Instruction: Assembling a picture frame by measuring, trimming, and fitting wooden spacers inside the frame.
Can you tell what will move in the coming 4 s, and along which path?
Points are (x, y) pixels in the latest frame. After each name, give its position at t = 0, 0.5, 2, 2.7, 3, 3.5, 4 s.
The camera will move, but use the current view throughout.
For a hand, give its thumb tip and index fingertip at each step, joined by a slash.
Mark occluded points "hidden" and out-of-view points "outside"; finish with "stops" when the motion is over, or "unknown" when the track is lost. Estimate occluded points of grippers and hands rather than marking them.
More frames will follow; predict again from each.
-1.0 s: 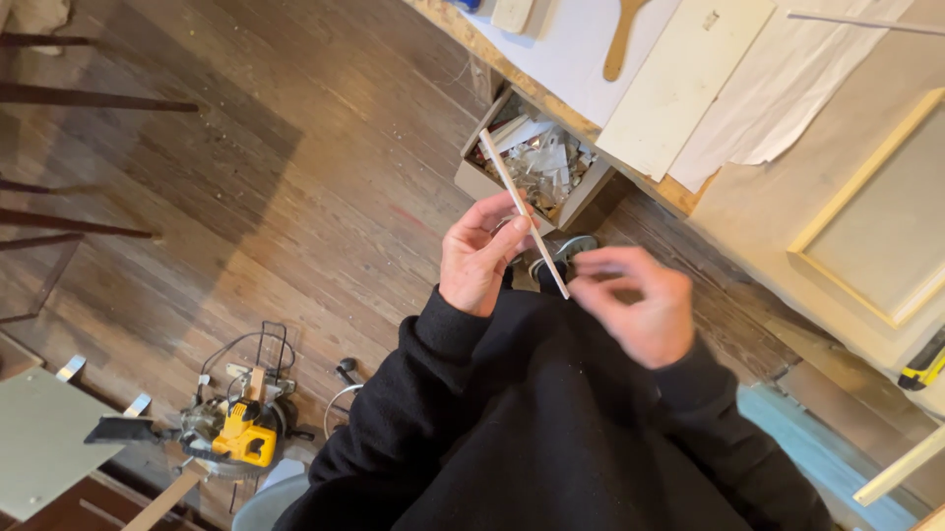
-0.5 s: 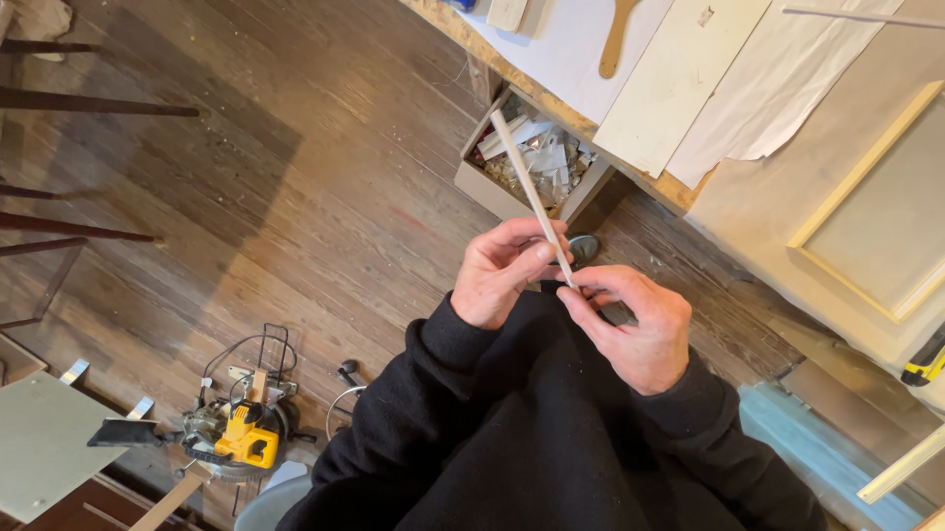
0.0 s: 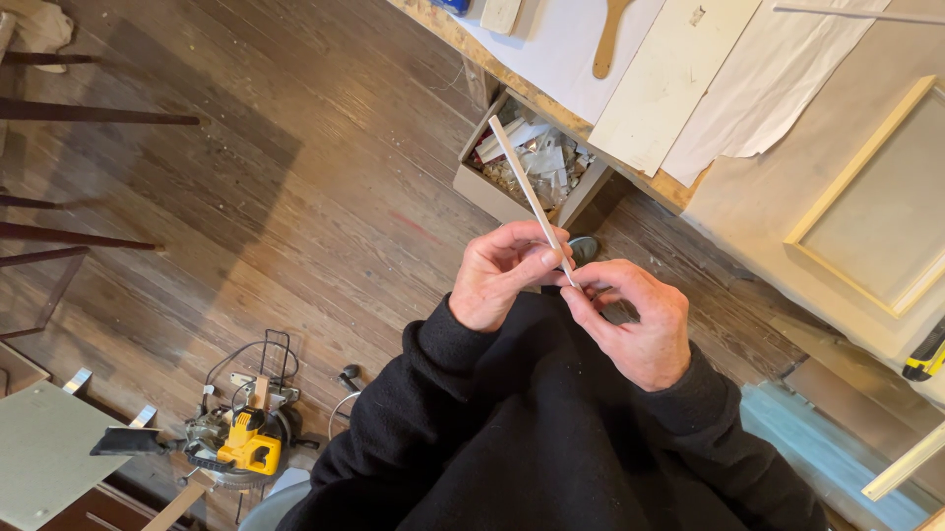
thin pale wooden spacer strip: (533, 202) (531, 197) (726, 286) (843, 283) (828, 280) (824, 283) (810, 283)
left hand: (553, 254)/(557, 236) (552, 250)/(556, 230) (676, 275)/(689, 270) (829, 303)/(847, 292) (796, 320)/(831, 286) (790, 314)/(823, 275) (793, 296)/(824, 277)
right hand: (567, 288)/(576, 274) (567, 290)/(573, 270) (795, 324)/(806, 305) (903, 327)/(899, 318) (892, 319)/(887, 311) (874, 317)/(868, 309) (856, 313)/(852, 307)

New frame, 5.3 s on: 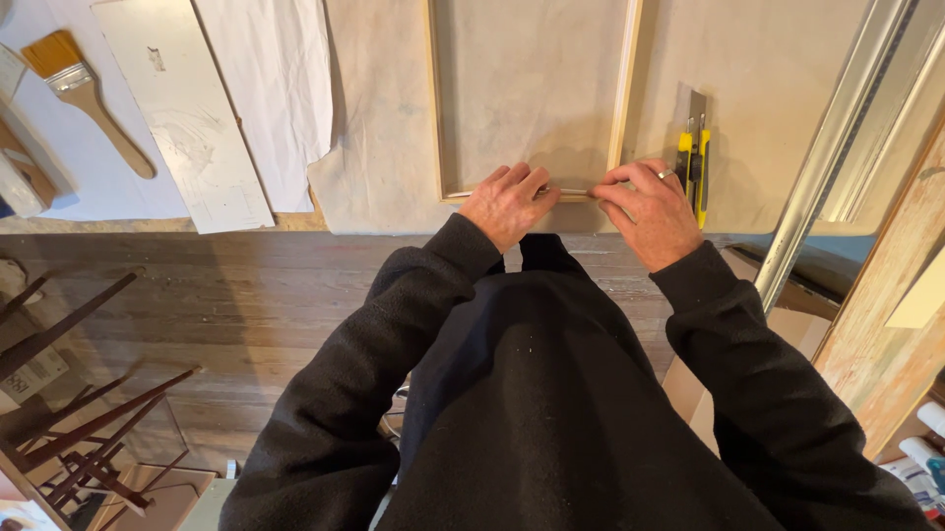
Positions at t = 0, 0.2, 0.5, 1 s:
left hand: (543, 182)/(547, 197) (537, 181)/(539, 197) (501, 195)/(502, 198) (483, 197)/(490, 199)

